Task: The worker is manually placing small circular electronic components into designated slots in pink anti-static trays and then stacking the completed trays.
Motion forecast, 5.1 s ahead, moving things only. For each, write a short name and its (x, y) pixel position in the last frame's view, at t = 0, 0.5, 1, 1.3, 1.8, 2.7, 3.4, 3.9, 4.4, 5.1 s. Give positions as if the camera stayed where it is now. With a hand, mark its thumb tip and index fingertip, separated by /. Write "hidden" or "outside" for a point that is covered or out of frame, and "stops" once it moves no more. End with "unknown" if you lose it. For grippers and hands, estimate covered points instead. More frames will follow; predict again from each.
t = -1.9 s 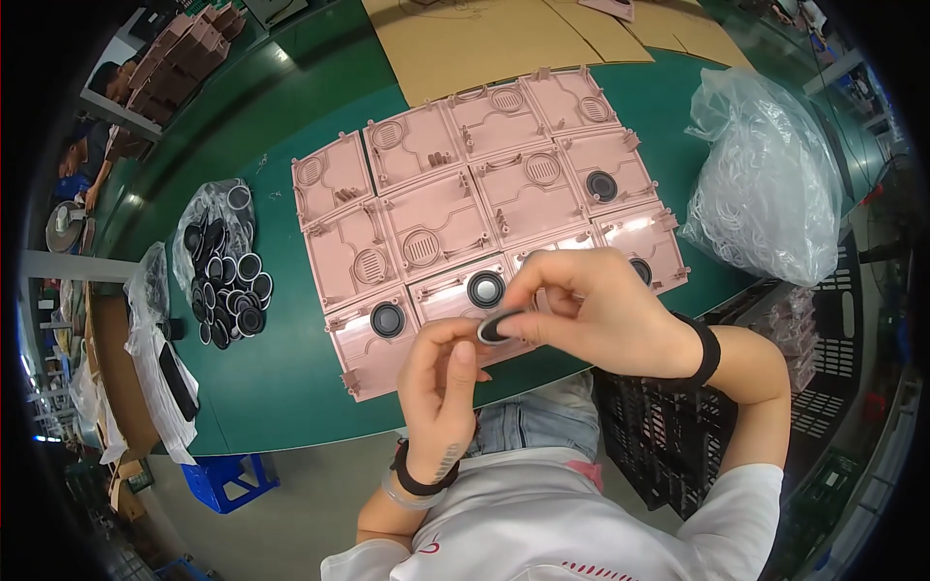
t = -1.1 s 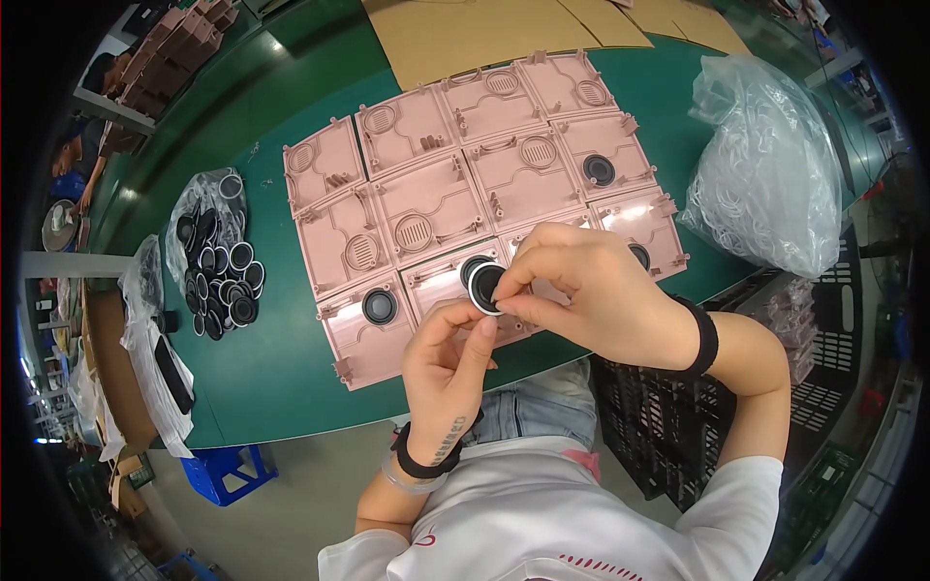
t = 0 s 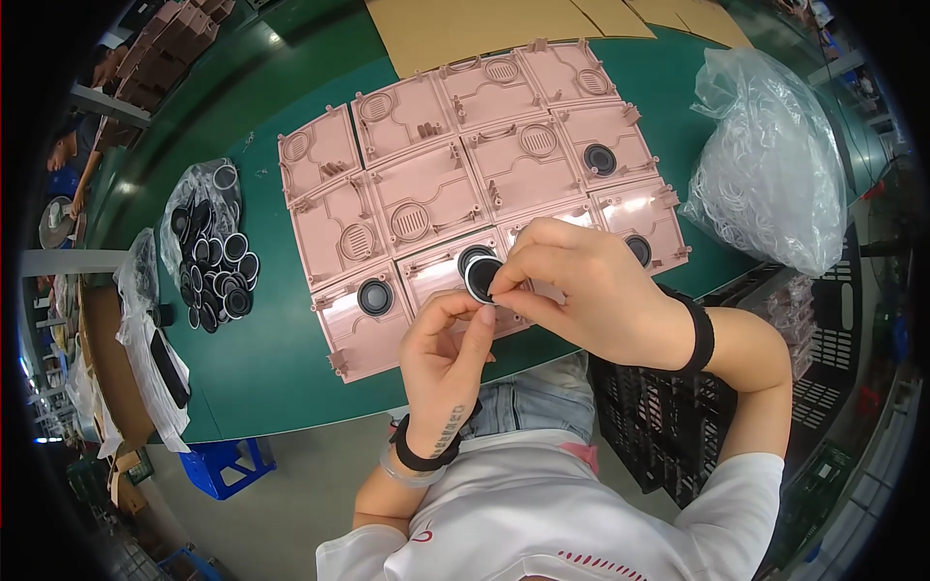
black round speaker diaphragm: (484, 279) (482, 284) (480, 289) (474, 277) (483, 271) (474, 263) (478, 265) (550, 126) (538, 134) (538, 136)
left hand: (489, 314)/(486, 300) (488, 309)/(488, 302) (488, 306)/(489, 303) (486, 308)/(482, 310) (495, 317)/(493, 318) (431, 310)/(449, 301) (507, 348)/(500, 319) (563, 375)/(574, 320) (561, 367)/(574, 309) (557, 365)/(573, 308)
right hand: (515, 298)/(513, 287) (512, 302)/(512, 285) (509, 299)/(507, 282) (512, 301)/(509, 291) (511, 271)/(494, 260) (534, 228)/(522, 208) (509, 266)/(503, 226) (574, 140)/(571, 126) (556, 133)/(561, 126) (553, 137)/(559, 129)

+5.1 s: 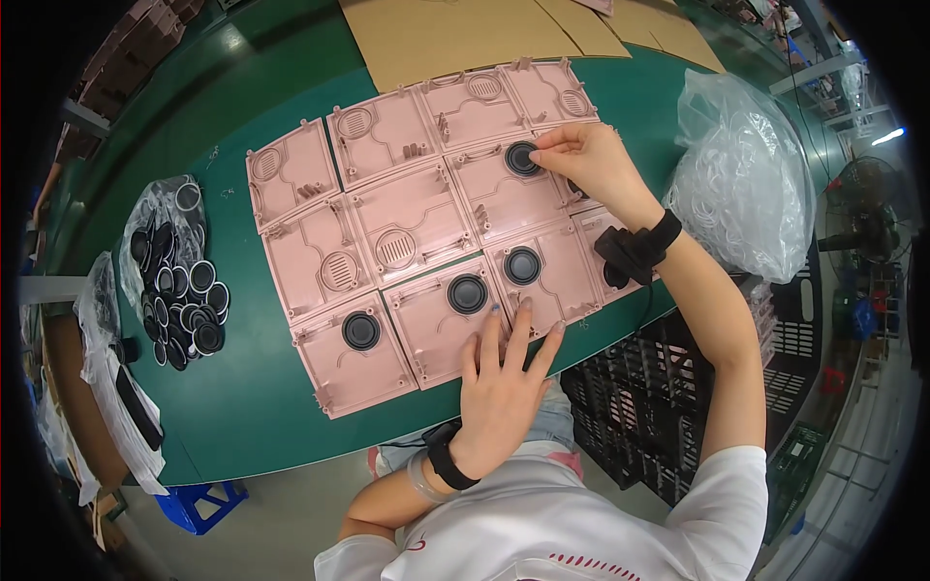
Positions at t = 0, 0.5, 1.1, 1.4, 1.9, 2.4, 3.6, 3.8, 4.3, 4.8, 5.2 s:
stack of black diaphragms: hidden hidden hidden (202, 340) (205, 333) (203, 329) (176, 321) (160, 330) (481, 388) (459, 374) (457, 372)
black round speaker diaphragm: hidden hidden hidden hidden hidden hidden hidden hidden (465, 349) (476, 305) (469, 301)
left hand: (542, 382)/(558, 328) (540, 381)/(558, 329) (542, 380)/(554, 328) (545, 410)/(559, 374) (217, 333)/(188, 320) (219, 336)/(192, 327) (192, 320)/(171, 303) (153, 323)/(156, 304) (451, 344)/(475, 333) (409, 328)/(468, 322) (433, 331)/(456, 318)
right hand: (536, 159)/(539, 150) (547, 165)/(540, 136) (546, 191)/(523, 175) (574, 180)/(541, 158) (561, 175)/(538, 153) (567, 160)/(550, 140) (546, 178)/(529, 162) (547, 178)/(530, 162) (503, 339)/(496, 321) (509, 307)/(504, 287) (509, 303)/(504, 287)

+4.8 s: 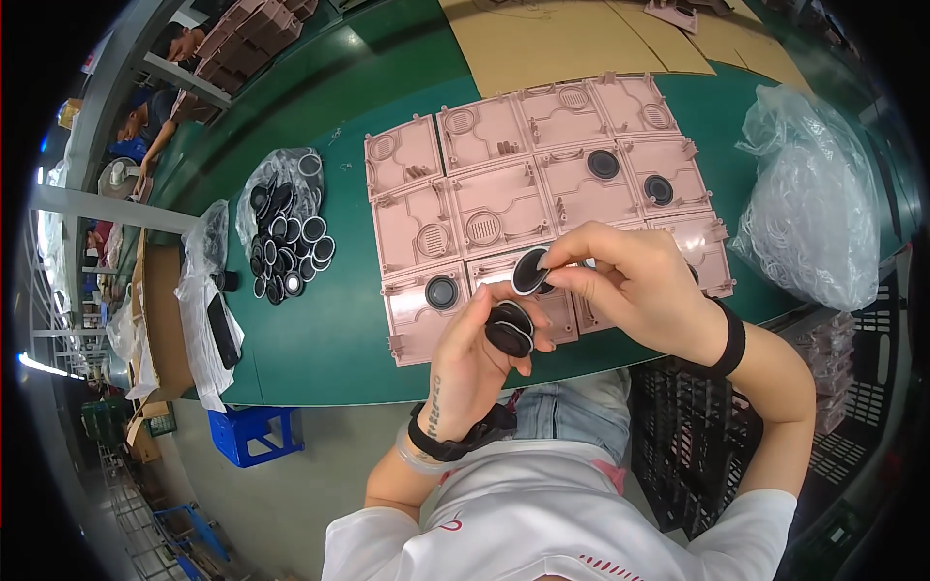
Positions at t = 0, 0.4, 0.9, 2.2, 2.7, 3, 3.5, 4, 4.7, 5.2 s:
stack of black diaphragms: (509, 330) (508, 329) (489, 324) (500, 329) (503, 329) (502, 327) (503, 319) (503, 320) (510, 321) (513, 321)
black round speaker diaphragm: (532, 270) (531, 271) (541, 284) (550, 290) (549, 293) (548, 292) (547, 287) (537, 286) (536, 287) (534, 279)
left hand: (477, 286)/(530, 294) (497, 293)/(522, 290) (521, 306)/(524, 299) (539, 317)/(538, 307) (539, 316)/(541, 306) (539, 313)/(541, 306) (538, 305)/(541, 301) stops
right hand: (560, 277)/(558, 258) (565, 279)/(562, 264) (568, 276)/(558, 265) (566, 274)/(570, 253) (563, 299)/(565, 289) stops

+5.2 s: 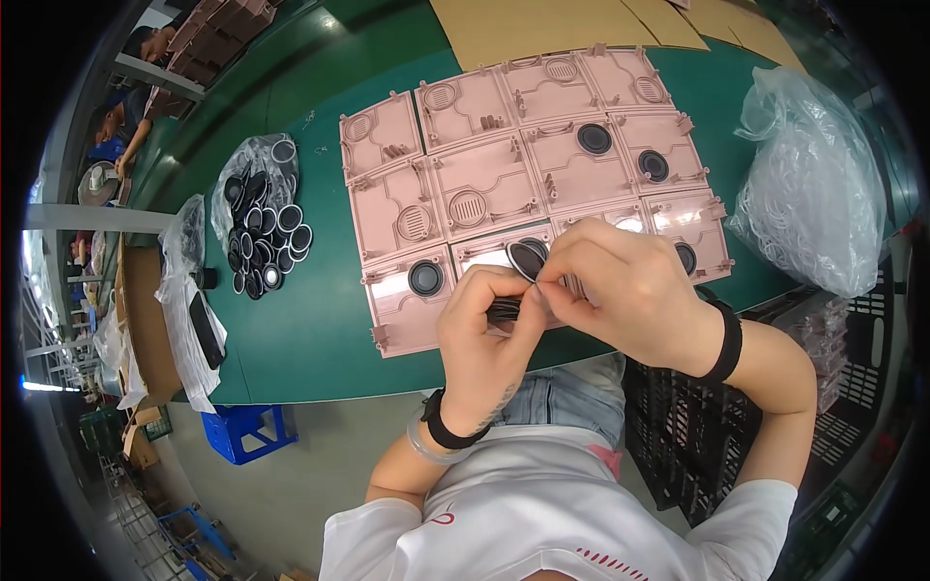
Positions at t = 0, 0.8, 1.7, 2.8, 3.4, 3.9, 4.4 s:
stack of black diaphragms: (504, 309) (505, 322) (442, 326) (447, 318) (444, 318) (437, 311) (432, 298)
black round speaker diaphragm: (525, 263) (538, 270) (483, 211) stops
left hand: (532, 289)/(524, 290) (512, 289)/(521, 298) (438, 288)/(463, 259) (437, 278)/(458, 247) (437, 278)/(460, 251) (430, 274)/(455, 254) (404, 277)/(444, 260)
right hand: (563, 283)/(562, 269) (565, 285)/(562, 259) (491, 206)/(498, 199) (496, 219)/(500, 201) (497, 226)/(500, 186) (502, 223)/(510, 187) (486, 217)/(504, 186)

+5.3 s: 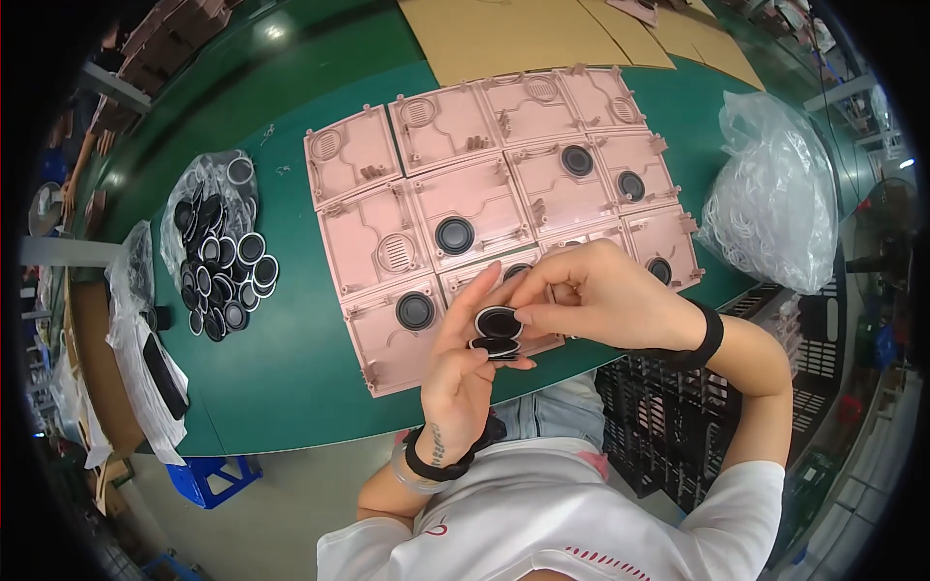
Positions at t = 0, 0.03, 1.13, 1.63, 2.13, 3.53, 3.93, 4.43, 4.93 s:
stack of black diaphragms: (496, 346) (500, 345) (493, 340) (491, 340) (491, 336) (496, 342) (509, 348) (472, 363) hidden
black round speaker diaphragm: (498, 321) (503, 320) (529, 290) (526, 289) (529, 291) (530, 298) (569, 311) (541, 269) (405, 250)
left hand: (478, 342)/(499, 272) (480, 340)/(501, 270) (528, 321)/(526, 311) (528, 324)/(528, 312) (523, 324)/(523, 315) (525, 325)/(520, 328) (523, 327)/(528, 334) (508, 348)/(523, 337) (468, 380)/(421, 320)
right hand: (529, 331)/(521, 317) (533, 325)/(525, 313) (559, 319)/(558, 301) unknown

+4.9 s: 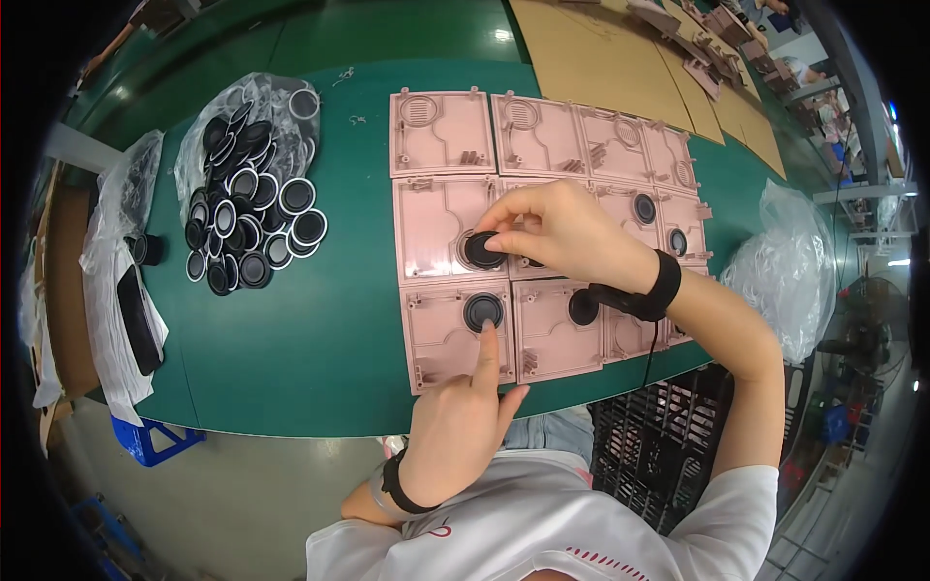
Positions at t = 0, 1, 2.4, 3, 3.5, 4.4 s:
stack of black diaphragms: hidden hidden hidden (479, 375) (540, 358) (612, 277)
black round speaker diaphragm: hidden hidden hidden hidden (596, 312) (675, 260)
left hand: (513, 390)/(481, 322) (518, 394)/(482, 323) (521, 390)/(490, 321) (508, 367)/(466, 286) (578, 348)/(571, 266) (653, 279)/(641, 271)
right hand: (494, 244)/(488, 228) (485, 249)/(479, 232) (470, 248)/(484, 217) (496, 292)/(496, 268) (623, 320)/(614, 310) (682, 299)/(701, 284)

